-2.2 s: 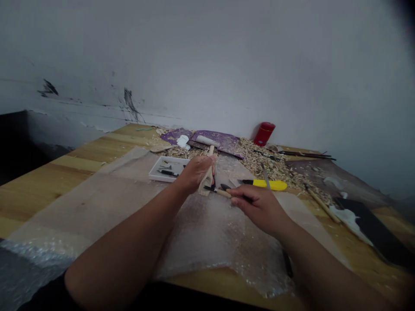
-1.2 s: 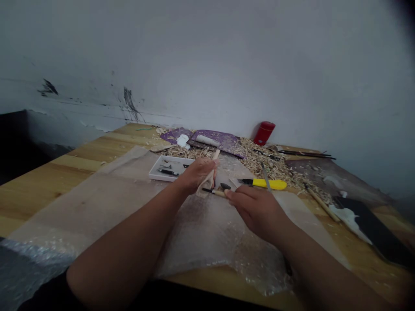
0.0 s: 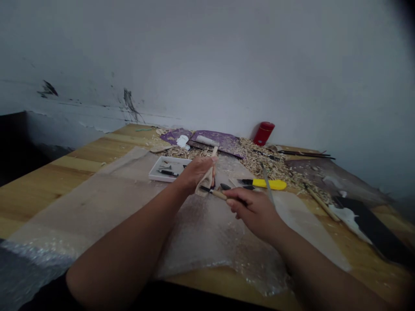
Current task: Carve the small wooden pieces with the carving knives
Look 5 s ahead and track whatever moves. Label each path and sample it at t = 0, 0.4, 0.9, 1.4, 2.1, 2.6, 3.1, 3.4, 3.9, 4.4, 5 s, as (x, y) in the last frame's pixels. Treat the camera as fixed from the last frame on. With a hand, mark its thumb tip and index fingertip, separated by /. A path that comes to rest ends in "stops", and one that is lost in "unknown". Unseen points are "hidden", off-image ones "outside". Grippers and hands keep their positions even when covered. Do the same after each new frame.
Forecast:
small wooden spoon: (209, 174) (210, 171) (210, 172) (212, 173) (209, 172) (209, 170) (208, 166) (207, 166) (205, 166) stops
wooden-handled carving knife: (220, 196) (223, 193) (229, 189) (227, 194) (224, 193) (226, 189) (226, 191) (226, 192) (221, 195) (225, 191) (222, 196)
left hand: (217, 157)/(215, 174) (214, 154)/(215, 172) (216, 155)/(215, 174) (220, 159)/(217, 174) (215, 156)/(215, 174) (213, 154)/(215, 173) (206, 149)/(214, 164) (205, 149)/(214, 164) (202, 149)/(211, 165) unknown
right hand: (230, 202)/(221, 197) (230, 199)/(222, 193) (242, 197)/(232, 189) (238, 200)/(229, 194) (232, 199)/(225, 195) (233, 196)/(226, 190) (236, 197)/(226, 188) (235, 198)/(225, 187) (230, 201)/(219, 192) (232, 198)/(222, 186) (231, 201)/(219, 192)

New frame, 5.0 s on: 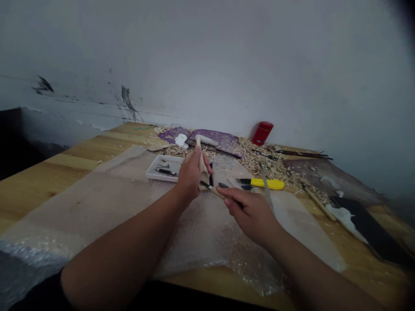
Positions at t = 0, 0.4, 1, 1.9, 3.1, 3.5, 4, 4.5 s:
small wooden spoon: (202, 164) (200, 163) (202, 165) (202, 164) (216, 174) (244, 162) (233, 166) (233, 166)
wooden-handled carving knife: (219, 195) (217, 195) (221, 192) (218, 192) (232, 183) (254, 172) stops
left hand: (198, 147)/(207, 164) (197, 146)/(206, 163) (198, 146)/(206, 163) (197, 147)/(207, 163) (211, 154)/(222, 169) (246, 186)/(247, 181) (240, 179)/(243, 184) (239, 178)/(243, 183)
right hand: (228, 201)/(217, 191) (226, 203)/(213, 191) (232, 200)/(221, 190) (226, 202)/(214, 190) (223, 193)/(227, 199) (242, 181)/(244, 187) stops

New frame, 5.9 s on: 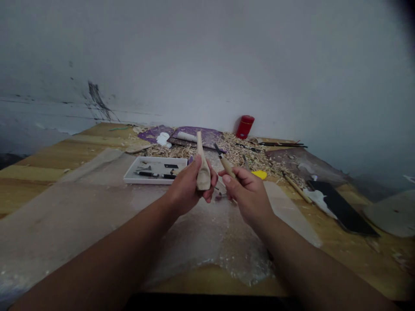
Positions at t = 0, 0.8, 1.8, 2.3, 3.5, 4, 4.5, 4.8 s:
small wooden spoon: (203, 163) (181, 157) (172, 158) (172, 158) (178, 159) stops
wooden-handled carving knife: (228, 168) (205, 185) (199, 185) (199, 185) (202, 185) stops
left hand: (201, 155)/(214, 170) (180, 147)/(188, 163) (172, 150)/(182, 164) (174, 148)/(182, 164) (181, 148)/(189, 165) (180, 149)/(187, 165) stops
right hand: (225, 177)/(220, 177) (219, 197)/(204, 179) (216, 203)/(200, 184) (214, 200)/(198, 183) (220, 195)/(202, 183) (218, 197)/(204, 181) (216, 195)/(202, 179) (214, 189)/(202, 179)

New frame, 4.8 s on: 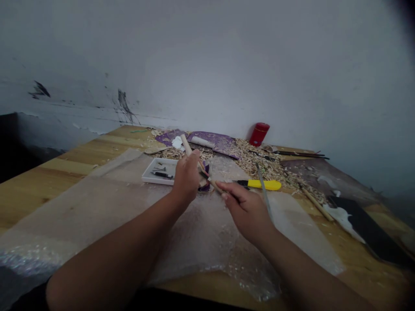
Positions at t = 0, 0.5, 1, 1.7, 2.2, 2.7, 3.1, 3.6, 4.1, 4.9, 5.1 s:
small wooden spoon: (194, 161) (196, 161) (196, 163) (195, 162) (193, 161) (198, 163) (199, 163) (203, 168) (201, 166) (205, 172) (204, 172)
left hand: (197, 151)/(201, 166) (200, 151)/(203, 167) (199, 151)/(205, 166) (198, 154)/(203, 168) (194, 151)/(202, 166) (203, 153)/(206, 169) (205, 154)/(207, 169) (208, 156)/(208, 170) (208, 156)/(209, 172) (214, 160)/(211, 179) (212, 159)/(211, 178)
right hand: (227, 195)/(215, 183) (227, 195)/(215, 183) (230, 199)/(217, 190) (231, 199)/(219, 186) (225, 198)/(212, 183) (231, 195)/(219, 184) (228, 193)/(218, 185) (236, 196)/(220, 189) (234, 199)/(222, 187) (230, 194)/(221, 188) (230, 195)/(219, 188)

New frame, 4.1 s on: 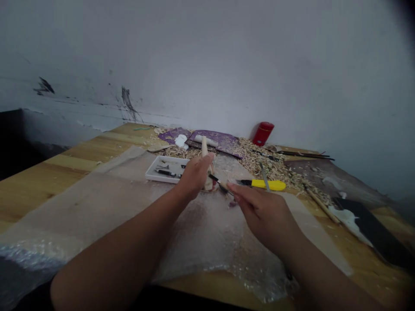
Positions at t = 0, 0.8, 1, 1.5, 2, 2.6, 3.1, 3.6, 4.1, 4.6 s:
small wooden spoon: (206, 164) (210, 171) (209, 171) (205, 165) (199, 161) (194, 160) (195, 159) (196, 159) (198, 159) (199, 162)
left hand: (214, 154)/(214, 171) (219, 159)/(216, 178) (218, 158)/(216, 177) (211, 152)/(212, 168) (205, 154)/(210, 166) (198, 151)/(205, 163) (198, 150)/(207, 162) (200, 151)/(206, 161) (201, 150)/(207, 162) (202, 151)/(209, 164)
right hand: (240, 198)/(227, 187) (236, 194)/(225, 188) (235, 195)/(224, 187) (238, 198)/(226, 186) (235, 194)/(225, 182) (234, 195)/(225, 182) (234, 195)/(224, 183) (233, 191)/(223, 182) (231, 191)/(222, 182) (234, 197)/(220, 185)

